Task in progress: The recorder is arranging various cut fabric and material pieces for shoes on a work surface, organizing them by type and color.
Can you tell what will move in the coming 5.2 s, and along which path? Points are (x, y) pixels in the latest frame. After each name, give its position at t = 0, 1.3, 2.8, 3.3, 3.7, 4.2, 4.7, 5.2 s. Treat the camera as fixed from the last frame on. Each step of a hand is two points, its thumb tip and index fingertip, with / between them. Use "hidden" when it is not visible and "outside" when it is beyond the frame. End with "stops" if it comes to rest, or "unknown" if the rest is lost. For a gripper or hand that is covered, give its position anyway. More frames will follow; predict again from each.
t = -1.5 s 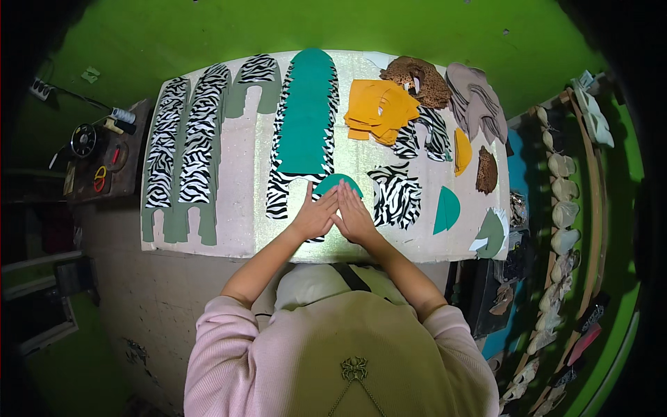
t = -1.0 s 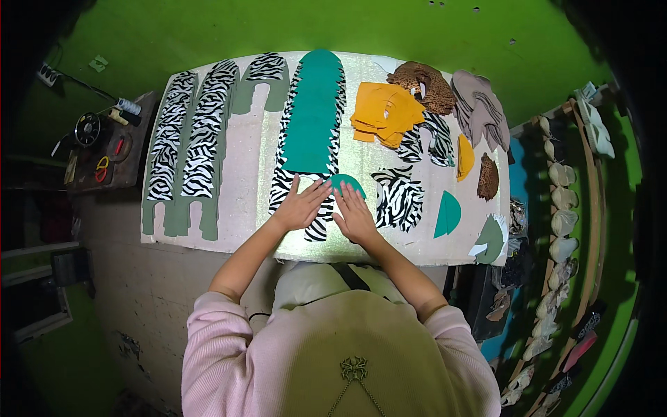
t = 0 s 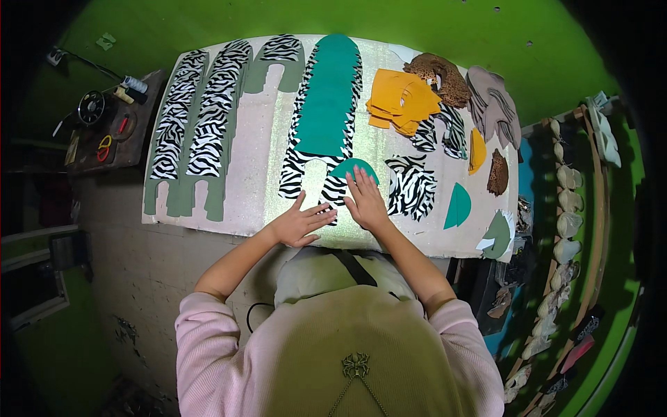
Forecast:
zebra-print U-shaped piece topped with teal half-circle: (349, 175) (352, 180) (345, 182) (317, 170) (317, 164) stops
left hand: (316, 237)/(333, 217) (328, 182)/(322, 177) (320, 179)/(318, 180) (295, 167)/(291, 171) (299, 160)/(295, 164) (298, 163)/(293, 162) (298, 165)/(294, 162) (331, 162)/(329, 152)
right hand: (345, 198)/(348, 172) (369, 187)/(382, 171) (365, 186)/(368, 185) (338, 172)/(341, 161) (339, 166)/(337, 157) (337, 182)/(337, 159) (338, 191)/(336, 160) (355, 187)/(363, 166)

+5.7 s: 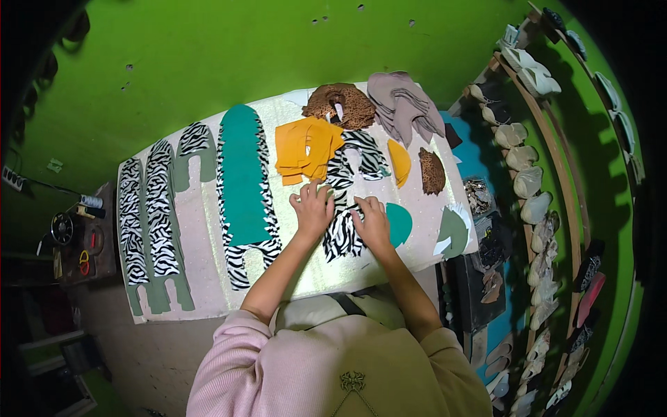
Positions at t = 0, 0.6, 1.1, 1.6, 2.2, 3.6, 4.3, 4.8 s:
zebra-print U-shaped fabric piece: (354, 142) (354, 142) (356, 140) (367, 154) (323, 205) (294, 252) (303, 250) (303, 250)
left hand: (331, 199)/(328, 188) (331, 177)/(327, 165) (329, 174)/(330, 162) (347, 182)/(353, 173) (296, 251)/(299, 240) (294, 299)/(291, 293) (355, 266)/(358, 258) (387, 255)/(392, 246)
right hand: (353, 212)/(356, 199) (362, 177)/(366, 158) (379, 164)/(375, 151) (390, 179)/(388, 166) (343, 231)/(336, 221) (333, 286)/(322, 278) (373, 259)/(372, 250) (397, 247)/(401, 237)

